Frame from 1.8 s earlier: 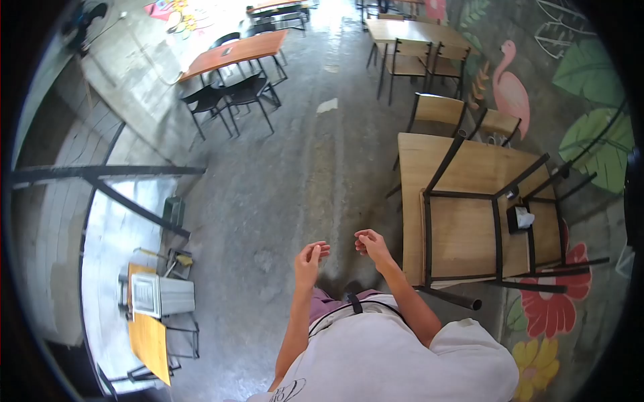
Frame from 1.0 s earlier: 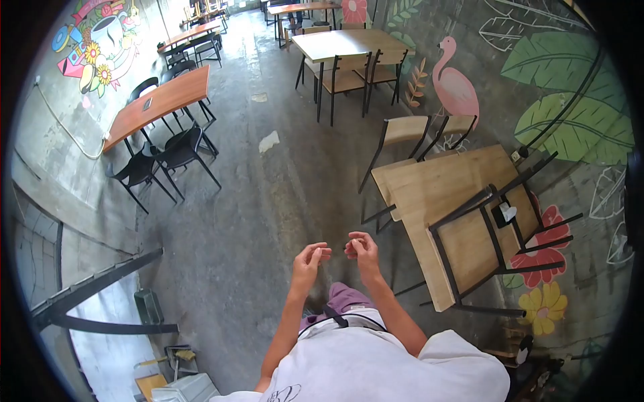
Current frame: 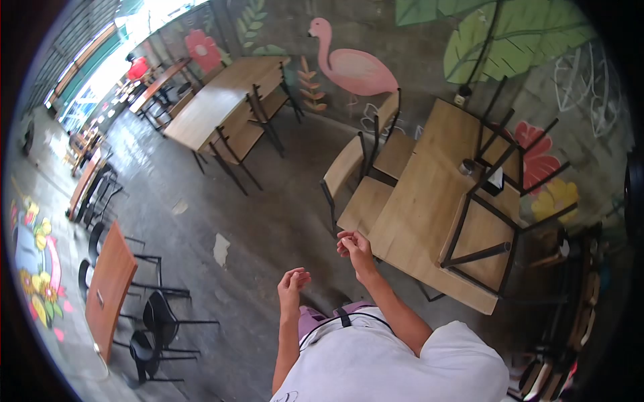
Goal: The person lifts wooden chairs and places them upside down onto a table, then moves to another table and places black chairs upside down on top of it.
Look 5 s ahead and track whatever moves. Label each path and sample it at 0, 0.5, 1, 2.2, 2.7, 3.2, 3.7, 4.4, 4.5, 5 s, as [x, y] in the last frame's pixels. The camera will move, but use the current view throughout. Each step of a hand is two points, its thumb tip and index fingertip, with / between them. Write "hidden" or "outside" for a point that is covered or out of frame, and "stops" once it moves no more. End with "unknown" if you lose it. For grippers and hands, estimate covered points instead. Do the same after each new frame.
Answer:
wooden chair with black metal frame: [392, 146] [392, 146] [392, 146] [392, 146] [392, 146] [392, 146] [392, 146] [400, 139] [400, 139] [398, 134]
left hand: [295, 272]/[301, 269] [273, 200]/[282, 204] [241, 159]/[248, 163] [299, 99]/[302, 104] [327, 73]/[329, 78] [352, 63]/[353, 66] [390, 76]/[391, 79] [405, 98]/[404, 99] [405, 97]/[404, 98] [396, 91]/[395, 92]
right hand: [344, 238]/[339, 236] [330, 205]/[326, 195] [281, 153]/[276, 145] [321, 105]/[323, 101] [342, 92]/[345, 89] [353, 77]/[360, 75] [379, 101]/[386, 99] [389, 114]/[389, 118] [389, 114]/[388, 118] [378, 107]/[377, 110]

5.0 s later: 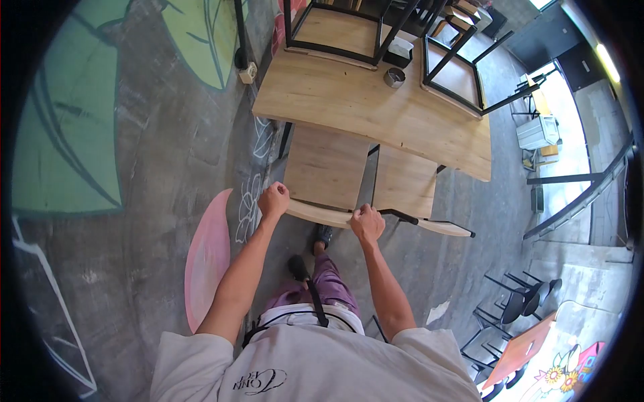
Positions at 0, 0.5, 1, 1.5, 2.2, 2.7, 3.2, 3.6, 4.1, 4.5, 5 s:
wooden chair with black metal frame: [324, 176] [322, 188] [319, 204] [320, 213] [319, 214] [317, 219] [318, 224] [318, 232] [327, 232] [334, 227] [342, 264]
left hand: [284, 187]/[283, 189] [275, 239]/[274, 239] [274, 276]/[268, 264] [273, 270]/[265, 266] [273, 265]/[266, 259] [267, 284]/[262, 277] [261, 305]/[256, 297] [265, 317]/[259, 308] [266, 318]/[262, 312] [261, 315]/[261, 308] [252, 277]/[268, 282]
right hand: [360, 210]/[363, 210] [345, 260]/[350, 256] [337, 276]/[341, 272] [338, 208]/[343, 197] [320, 177]/[330, 169] [312, 196]/[325, 185] [304, 228]/[322, 213] [299, 256]/[319, 241] [304, 291]/[327, 274] [301, 338]/[325, 317] outside

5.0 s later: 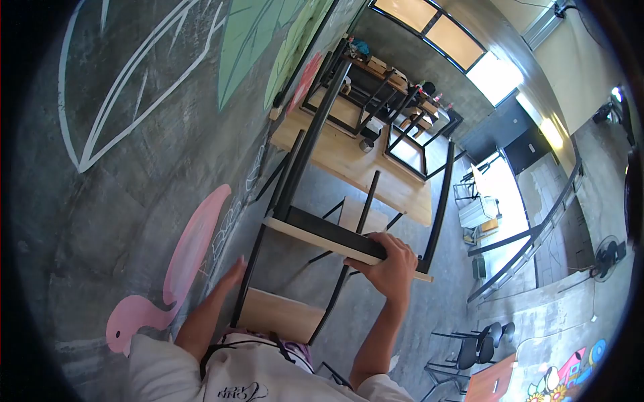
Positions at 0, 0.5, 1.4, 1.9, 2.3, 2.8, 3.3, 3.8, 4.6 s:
wooden chair with black metal frame: [327, 241] [350, 255] [337, 267] [358, 237] [378, 198] [388, 180] [376, 164] [356, 155] [362, 154]
left hand: [240, 255]/[250, 268] [302, 170]/[302, 184] [268, 205]/[256, 214] [301, 211]/[290, 218] [333, 200]/[327, 206] [345, 193]/[342, 200] [348, 187]/[347, 194] [340, 186]/[336, 192] [351, 185]/[351, 189]
right hand: [350, 261]/[372, 239] [393, 295]/[414, 277] [393, 293]/[398, 280] [412, 254]/[409, 243] [418, 222]/[417, 207] [427, 176]/[427, 183] [420, 160]/[417, 167] [406, 152]/[406, 160] [400, 146]/[398, 153]

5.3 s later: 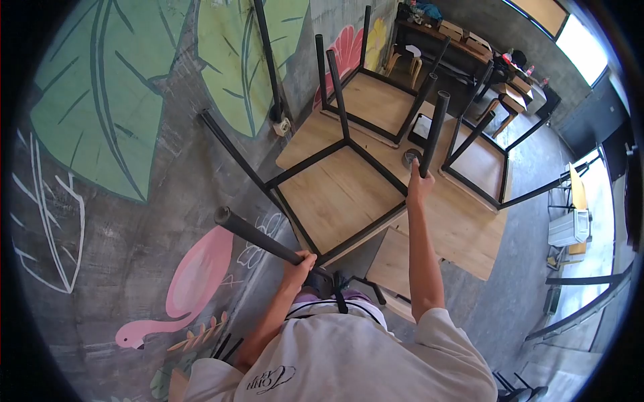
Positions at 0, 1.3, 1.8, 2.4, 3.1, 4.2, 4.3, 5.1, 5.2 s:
wooden chair with black metal frame: [337, 197] [331, 174] [330, 171] stops
left hand: [315, 255]/[310, 265] [341, 226]/[338, 238] [350, 222]/[345, 232] [360, 220]/[356, 230] [359, 221]/[354, 230] [355, 239]/[356, 230] [346, 240]/[348, 224] [327, 350]/[331, 345] [333, 353]/[334, 352]
right hand: [415, 159]/[414, 174] [399, 130]/[398, 141] [397, 129]/[398, 136] [404, 133]/[409, 134] [403, 132]/[407, 133] [345, 252]/[355, 247] [337, 260]/[348, 254] [327, 373]/[337, 369] [331, 379]/[340, 374]

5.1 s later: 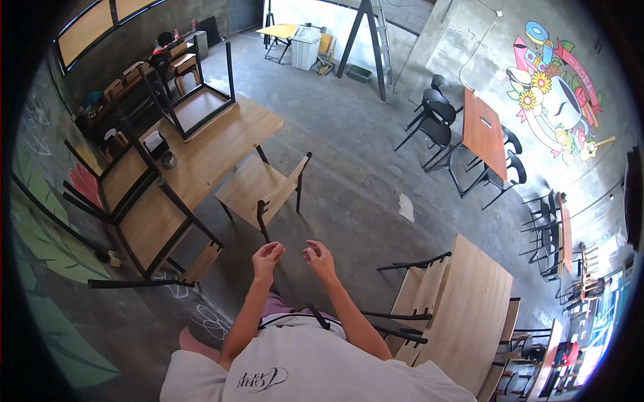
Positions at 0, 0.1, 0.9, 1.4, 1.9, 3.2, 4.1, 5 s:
wooden chair with black metal frame: [257, 192] [257, 192] [259, 187] [261, 188] [265, 184] [293, 211] [298, 221] [301, 220]
left hand: [279, 246]/[277, 242] [280, 238]/[282, 239] [267, 186]/[267, 188] [266, 187]/[265, 194] [270, 187]/[270, 190] [341, 259]/[331, 261] [255, 208]/[256, 215] [264, 200]/[265, 210]
right hand: [309, 248]/[307, 240] [317, 246]/[314, 239] [300, 168]/[300, 165] [294, 158]/[296, 160] [300, 157]/[303, 159] [370, 209]/[366, 210] [291, 163]/[291, 166] [310, 161]/[310, 167]

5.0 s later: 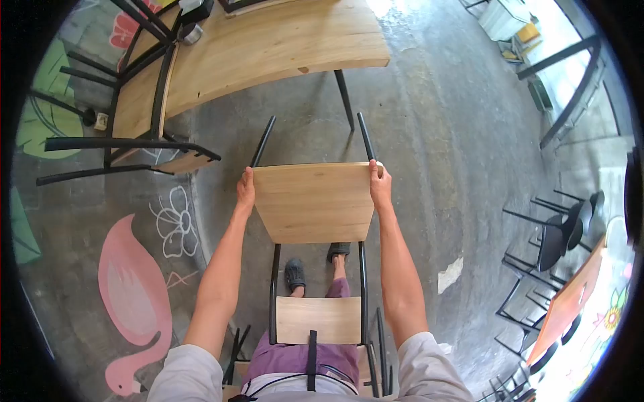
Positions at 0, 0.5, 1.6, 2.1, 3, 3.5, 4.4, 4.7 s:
wooden chair with black metal frame: [315, 206] [340, 241] [498, 282] [448, 271] [221, 216] [65, 337] [149, 140] [175, 80]
left hand: [249, 168]/[255, 174] [282, 180]/[288, 181] [460, 160]/[458, 156] [307, 70]/[360, 66] unknown
right hand: [373, 160]/[371, 165] [427, 219]/[418, 219] [546, 320]/[543, 307] [537, 375]/[540, 350] [274, 229]/[315, 264] [449, 369]/[499, 370] [517, 355]/[481, 380] [470, 310]/[441, 350]

